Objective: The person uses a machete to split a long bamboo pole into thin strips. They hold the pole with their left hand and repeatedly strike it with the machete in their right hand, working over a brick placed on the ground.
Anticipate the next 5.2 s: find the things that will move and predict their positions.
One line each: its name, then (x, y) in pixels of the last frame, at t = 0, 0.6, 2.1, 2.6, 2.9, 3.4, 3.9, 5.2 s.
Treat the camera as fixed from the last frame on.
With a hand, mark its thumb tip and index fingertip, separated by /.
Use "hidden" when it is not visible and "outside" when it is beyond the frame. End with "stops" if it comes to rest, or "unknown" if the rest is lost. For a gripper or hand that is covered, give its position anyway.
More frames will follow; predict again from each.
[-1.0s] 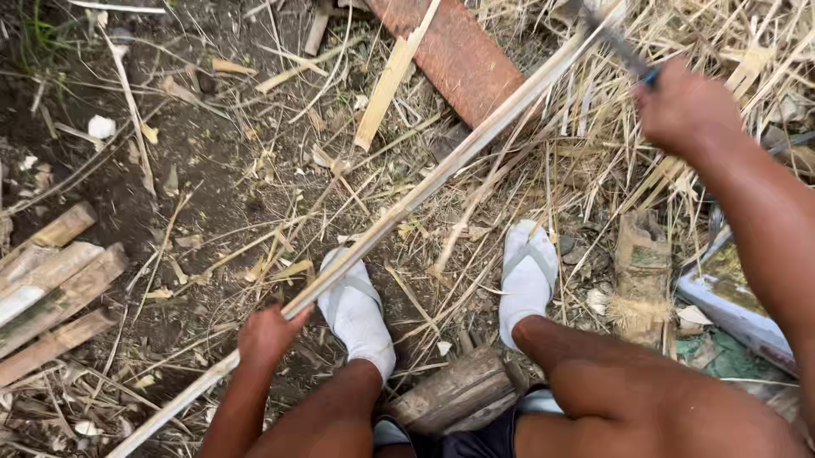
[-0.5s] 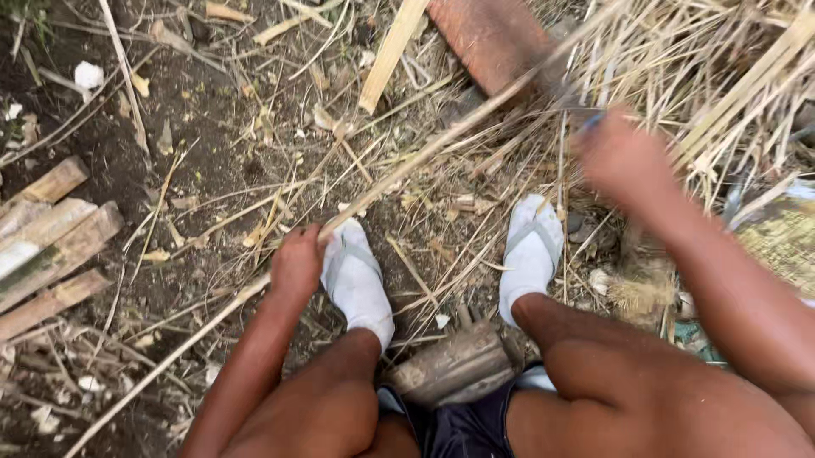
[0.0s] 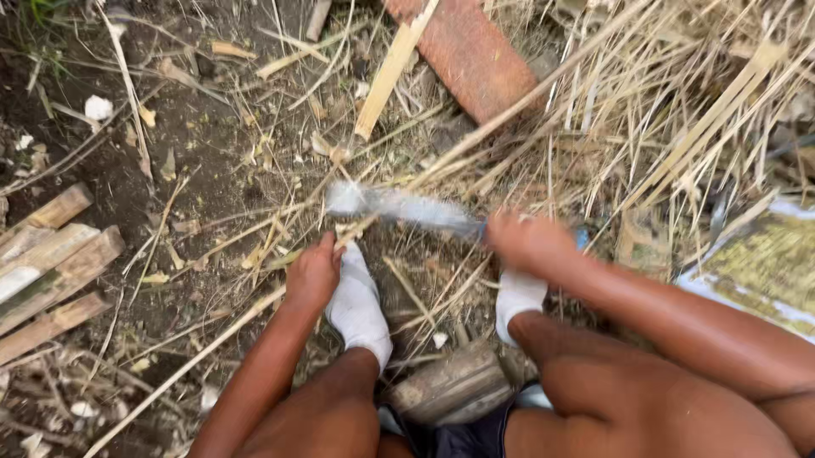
long bamboo strip: (372, 218) (390, 209) (395, 198) (411, 215) (413, 206) (403, 231) (400, 220) (389, 217)
machete with blue handle: (439, 216) (447, 199) (591, 72) (458, 193) (450, 220) (524, 125) (538, 100) (494, 122)
left hand: (341, 251)/(332, 242) (342, 256)/(335, 242) (333, 283)/(306, 271) (346, 292)/(330, 290) (328, 288)/(318, 280) (312, 320)/(301, 306) (284, 336)/(277, 323) (366, 258)/(350, 264)
right hand: (495, 229)/(505, 218) (504, 210)/(530, 200) (612, 121)/(643, 112) (506, 221)/(525, 217) (509, 219)/(530, 215) (558, 156)/(586, 157) (577, 146)/(595, 156) (521, 179)/(546, 180)

